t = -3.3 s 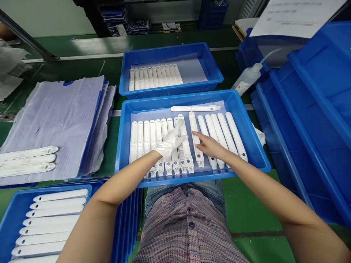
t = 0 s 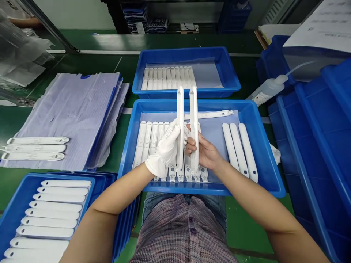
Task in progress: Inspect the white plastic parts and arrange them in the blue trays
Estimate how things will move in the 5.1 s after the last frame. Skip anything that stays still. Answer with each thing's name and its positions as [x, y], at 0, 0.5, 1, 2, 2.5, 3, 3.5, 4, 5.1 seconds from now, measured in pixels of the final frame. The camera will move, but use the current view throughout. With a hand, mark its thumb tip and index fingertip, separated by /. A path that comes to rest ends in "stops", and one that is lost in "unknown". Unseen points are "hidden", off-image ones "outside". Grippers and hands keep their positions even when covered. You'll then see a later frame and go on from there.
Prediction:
white plastic handle shell: [180, 129] [178, 129] [177, 130] [174, 128] [183, 143] [196, 146] [199, 149] stops
white plastic handle shell: [194, 129] [195, 129] [194, 123] [192, 125] [211, 149] stops
left hand: [180, 124]/[186, 120] [177, 122]/[187, 119] [176, 119]/[185, 118] [184, 135]/[192, 134] [190, 131]/[186, 125] [205, 146]/[195, 115] [189, 129]/[198, 112] [189, 132]/[200, 112] [189, 124]/[196, 113]
right hand: [192, 134]/[185, 128] [191, 139]/[193, 128] [195, 137]/[193, 126] [190, 147]/[193, 131] [213, 151]/[208, 140] [198, 164]/[190, 152] [201, 166]/[195, 153] [201, 167]/[196, 163] [202, 165]/[195, 156]

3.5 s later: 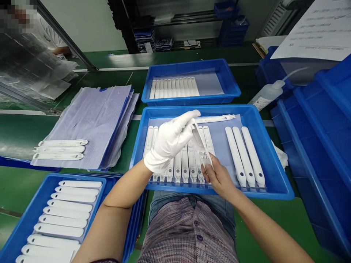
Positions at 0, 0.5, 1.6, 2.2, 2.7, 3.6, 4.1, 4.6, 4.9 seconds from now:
white plastic handle shell: [202, 147] [202, 146] [203, 147] [204, 147] [211, 149] [218, 152] stops
white plastic handle shell: [236, 156] [236, 156] [236, 156] [236, 156] [236, 156] [236, 152] [198, 122] [180, 127] [176, 135]
white plastic handle shell: [244, 156] [244, 156] [244, 156] [244, 156] [244, 156] [245, 156] [206, 118] [187, 121] [183, 128]
left hand: [192, 128]/[199, 114] [191, 131]/[201, 114] [192, 124]/[198, 115] [192, 126]/[200, 113] [213, 143]/[214, 137] [238, 138]/[235, 130] [204, 99]/[207, 103] [198, 119]/[194, 121] [161, 91]/[157, 82]
right hand: [205, 164]/[199, 153] [205, 166]/[200, 162] [205, 164]/[199, 156] [206, 165]/[200, 162] unknown

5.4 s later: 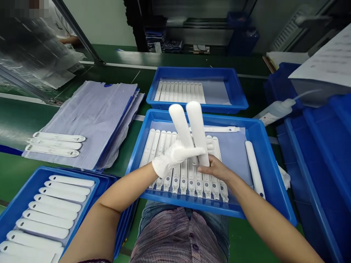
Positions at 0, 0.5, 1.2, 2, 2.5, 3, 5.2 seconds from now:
white plastic handle shell: [182, 131] [189, 135] [193, 139] [191, 138] [190, 129] hidden [232, 164]
white plastic handle shell: [197, 134] [202, 134] [209, 142] [206, 138] [204, 127] [216, 138] [224, 163]
white plastic handle shell: [255, 169] [255, 169] [255, 169] [255, 169] [255, 169] [255, 169] [170, 142]
left hand: [209, 152]/[208, 141] [208, 148]/[209, 144] [194, 131]/[200, 129] [192, 132]/[197, 127] [199, 145]/[198, 148] unknown
right hand: [194, 170]/[191, 163] [195, 157]/[194, 150] [206, 149]/[199, 139] [202, 156]/[201, 136] [200, 159]/[201, 140] [217, 155]/[215, 137] unknown

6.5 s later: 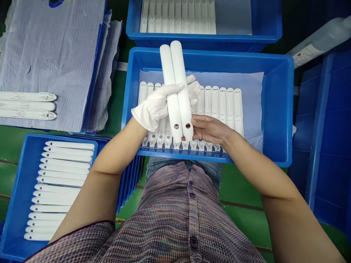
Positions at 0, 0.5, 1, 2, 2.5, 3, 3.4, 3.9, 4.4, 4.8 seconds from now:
white plastic handle shell: [171, 94] [174, 77] [181, 94] [181, 62] [194, 82] [191, 90] [190, 84] [189, 77] [185, 76] [150, 22]
white plastic handle shell: [182, 91] [190, 75] [197, 94] [209, 75] [211, 86] [206, 94] [210, 84] [211, 71] [209, 80] [189, 89]
left hand: [183, 85]/[195, 78] [195, 87]/[193, 69] [205, 2]/[198, 25] [206, 76]/[210, 76] [197, 80]/[202, 66] [196, 75]/[203, 73] [193, 71]/[202, 74] [204, 85]/[209, 78] [200, 87]/[208, 86] [169, 42]/[173, 41]
right hand: [189, 121]/[181, 122] [183, 134]/[177, 124] [192, 140]/[183, 127] [207, 103]/[212, 82] [208, 102]/[204, 87] [208, 98]/[199, 92] [212, 97]/[205, 84] [199, 117]/[207, 86] [204, 114]/[218, 88] [200, 117]/[196, 98]

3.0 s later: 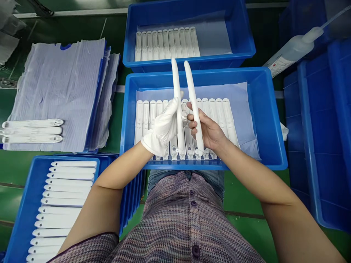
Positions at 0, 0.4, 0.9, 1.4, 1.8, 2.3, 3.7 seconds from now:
white plastic handle shell: [178, 107] [177, 102] [174, 99] [170, 98] [138, 67] [121, 61] [249, 117]
white plastic handle shell: [194, 107] [196, 99] [194, 91] [193, 99] [179, 107] [179, 105] [238, 129]
left hand: [181, 95]/[188, 91] [177, 92]/[187, 92] [187, 104]/[191, 97] [182, 106]/[191, 103] [152, 77]/[156, 75] [152, 79]/[156, 67] [213, 136]/[217, 118]
right hand: [195, 112]/[187, 107] [197, 111]/[191, 99] [188, 129]/[192, 103] [193, 126]/[197, 105] [191, 129]/[182, 114] [188, 130]/[182, 113] [254, 131]/[255, 115]

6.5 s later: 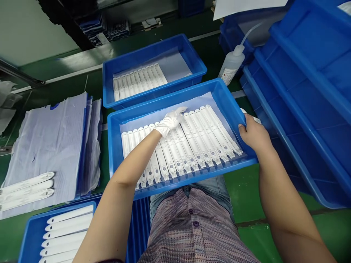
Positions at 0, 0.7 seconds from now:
left hand: [180, 118]/[186, 109] [208, 116]/[208, 109]

